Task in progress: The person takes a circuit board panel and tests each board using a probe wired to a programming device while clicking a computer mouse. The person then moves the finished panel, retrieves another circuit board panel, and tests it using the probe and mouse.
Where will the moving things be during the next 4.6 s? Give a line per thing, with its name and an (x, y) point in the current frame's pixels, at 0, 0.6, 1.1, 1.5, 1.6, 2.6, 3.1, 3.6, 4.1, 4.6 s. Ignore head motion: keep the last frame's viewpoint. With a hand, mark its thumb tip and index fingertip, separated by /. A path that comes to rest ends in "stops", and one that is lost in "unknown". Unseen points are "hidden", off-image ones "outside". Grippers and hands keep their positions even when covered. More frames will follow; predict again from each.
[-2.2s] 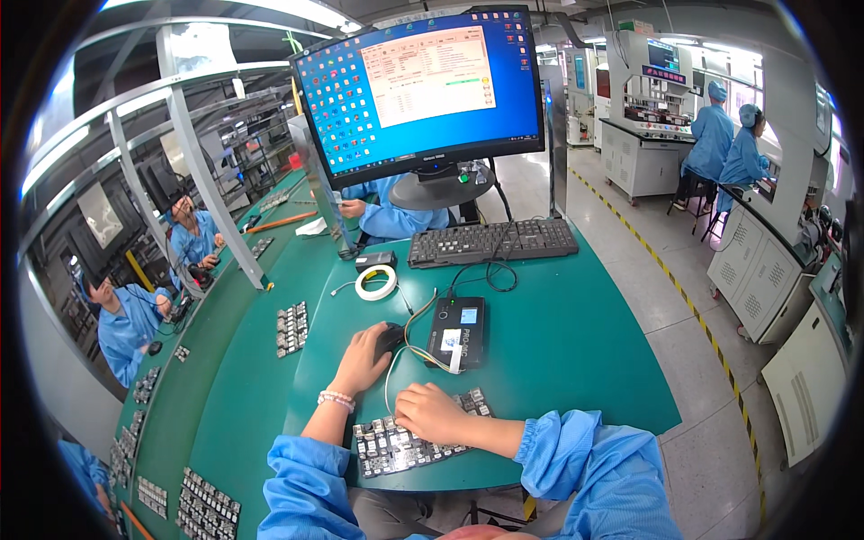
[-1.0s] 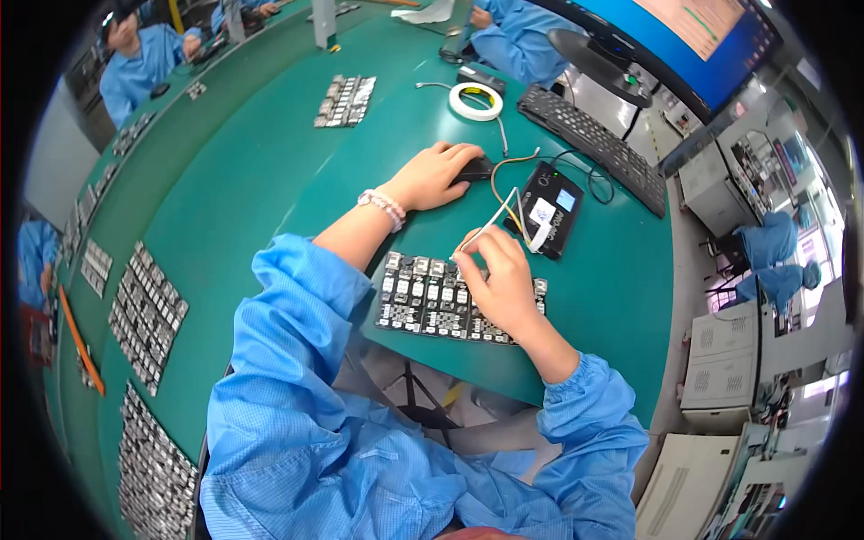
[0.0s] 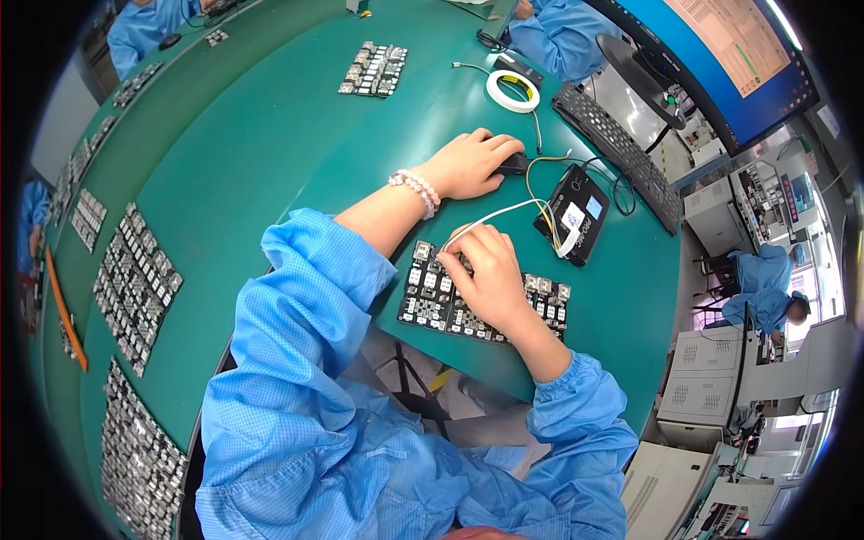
white wired test probe: (444, 248) (433, 249) (428, 248) (430, 245) (424, 248) (419, 242) (398, 216) (384, 194) (410, 232) (418, 238)
black computer mouse: (508, 162) (508, 164) (507, 162) (502, 160) (497, 158) (495, 158) (482, 149) (480, 140) (488, 154) (492, 156)
left hand: (496, 180)/(519, 150) (493, 180)/(515, 149) (487, 179)/(513, 143) (483, 178)/(496, 133) (481, 179)/(488, 130) (478, 178)/(484, 128) (465, 164)/(473, 119) (462, 153)/(466, 109) (471, 170)/(472, 119) (475, 176)/(481, 126)
right hand: (443, 259)/(453, 257) (432, 259)/(441, 256) (429, 257)/(436, 252) (427, 257)/(435, 253) (425, 257)/(434, 252) (420, 256)/(429, 248) (404, 244)/(409, 235) (392, 224)/(390, 217) (408, 248)/(413, 240) (418, 249)/(425, 244)

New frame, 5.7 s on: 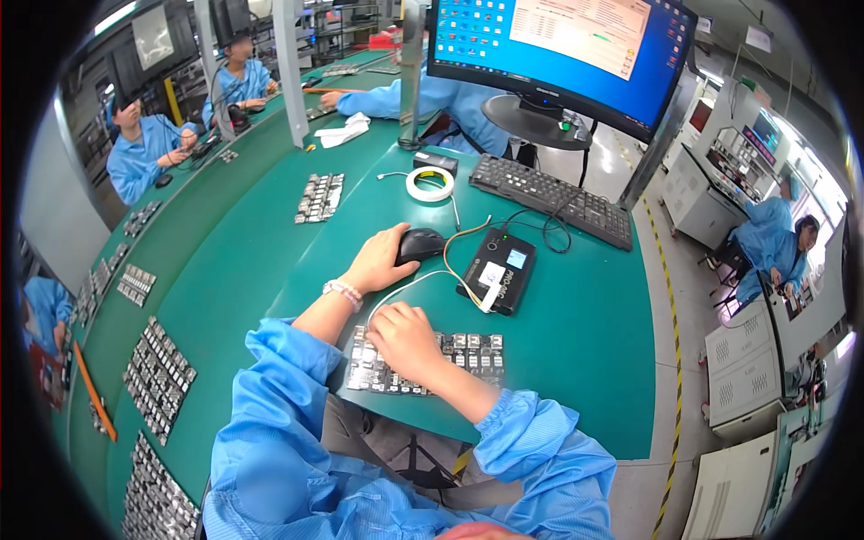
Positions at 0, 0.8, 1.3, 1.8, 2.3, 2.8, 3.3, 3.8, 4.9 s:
white wired test probe: (367, 329) (375, 332) (383, 329) (376, 336) (381, 323) (386, 310) (387, 323) (367, 322) (370, 328)
left hand: (413, 267)/(404, 225) (416, 268)/(406, 227) (426, 265)/(415, 222) (418, 275)/(408, 230) (334, 334)/(369, 326) (220, 493)/(247, 487) (217, 406)/(228, 404) (323, 290)/(327, 282) (390, 271)/(383, 236)
right hand: (369, 337)/(374, 331) (374, 341)/(381, 335) (385, 335)/(391, 332) (378, 346)/(383, 338) (380, 340)/(387, 333) (389, 311)/(399, 310) (386, 333)/(393, 329) (367, 333)/(374, 328) (371, 340)/(376, 334)

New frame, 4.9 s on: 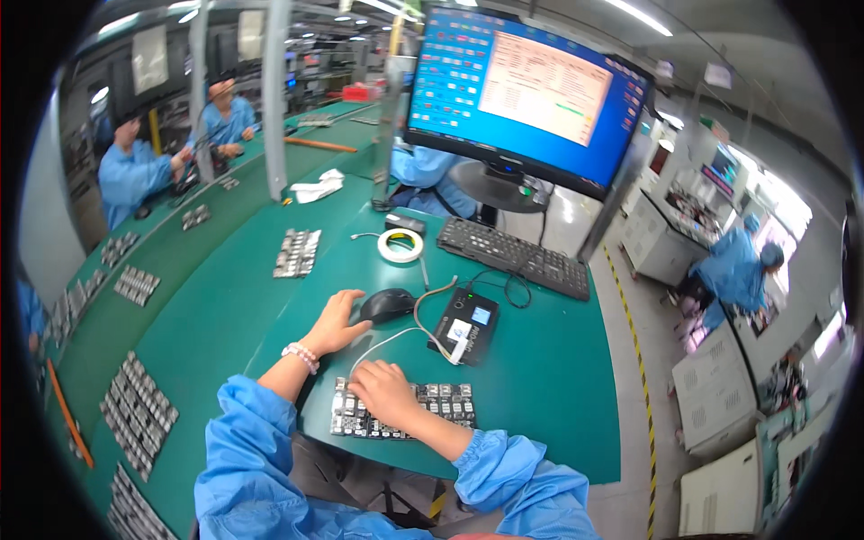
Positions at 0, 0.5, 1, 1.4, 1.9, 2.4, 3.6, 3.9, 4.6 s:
white wired test probe: (351, 378) (369, 375) (368, 376) (368, 375) (371, 371) (371, 373) (382, 374) stops
left hand: (367, 326)/(360, 293) (385, 318)/(374, 282) unknown
right hand: (351, 389)/(356, 383) (371, 380)/(378, 380) (370, 378)/(378, 378) (370, 378)/(378, 378) (373, 375)/(381, 375) (375, 374)/(384, 376) (385, 376)/(391, 376) stops

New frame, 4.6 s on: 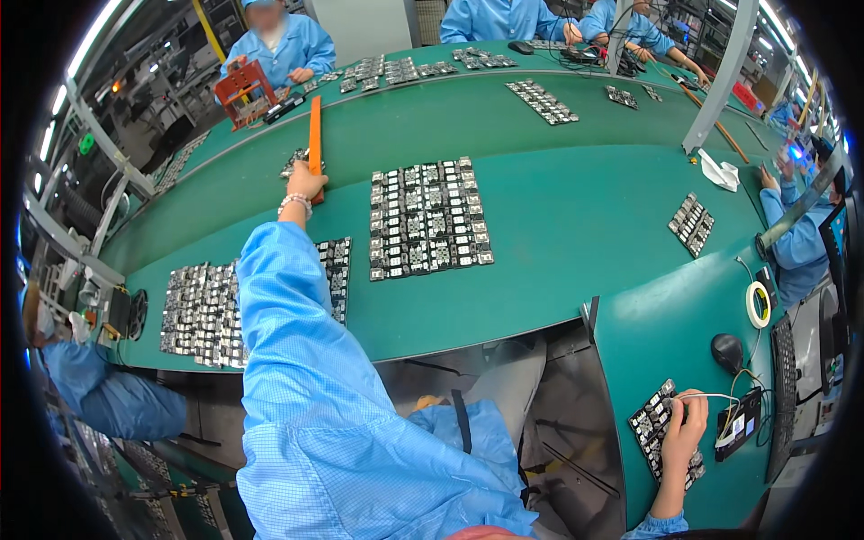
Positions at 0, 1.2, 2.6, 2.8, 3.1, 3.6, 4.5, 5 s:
circuit board panel: (666, 437) (666, 437) (666, 437) (666, 437) (666, 437) (632, 420) (502, 126) (501, 127)
white wired test probe: (676, 397) (682, 408) (665, 388) (674, 397) (703, 387) (714, 451) (670, 460) (676, 468)
long orange bar: (316, 148) (336, 145) stops
left hand: (323, 178)/(306, 166) (374, 138)/(366, 130) unknown
right hand: (678, 401)/(679, 406) (675, 414)/(676, 415) (656, 394)/(662, 398) (666, 402)/(672, 403) (708, 387)/(704, 388) (720, 449)/(715, 452) (670, 458)/(668, 461) (680, 465)/(681, 459)

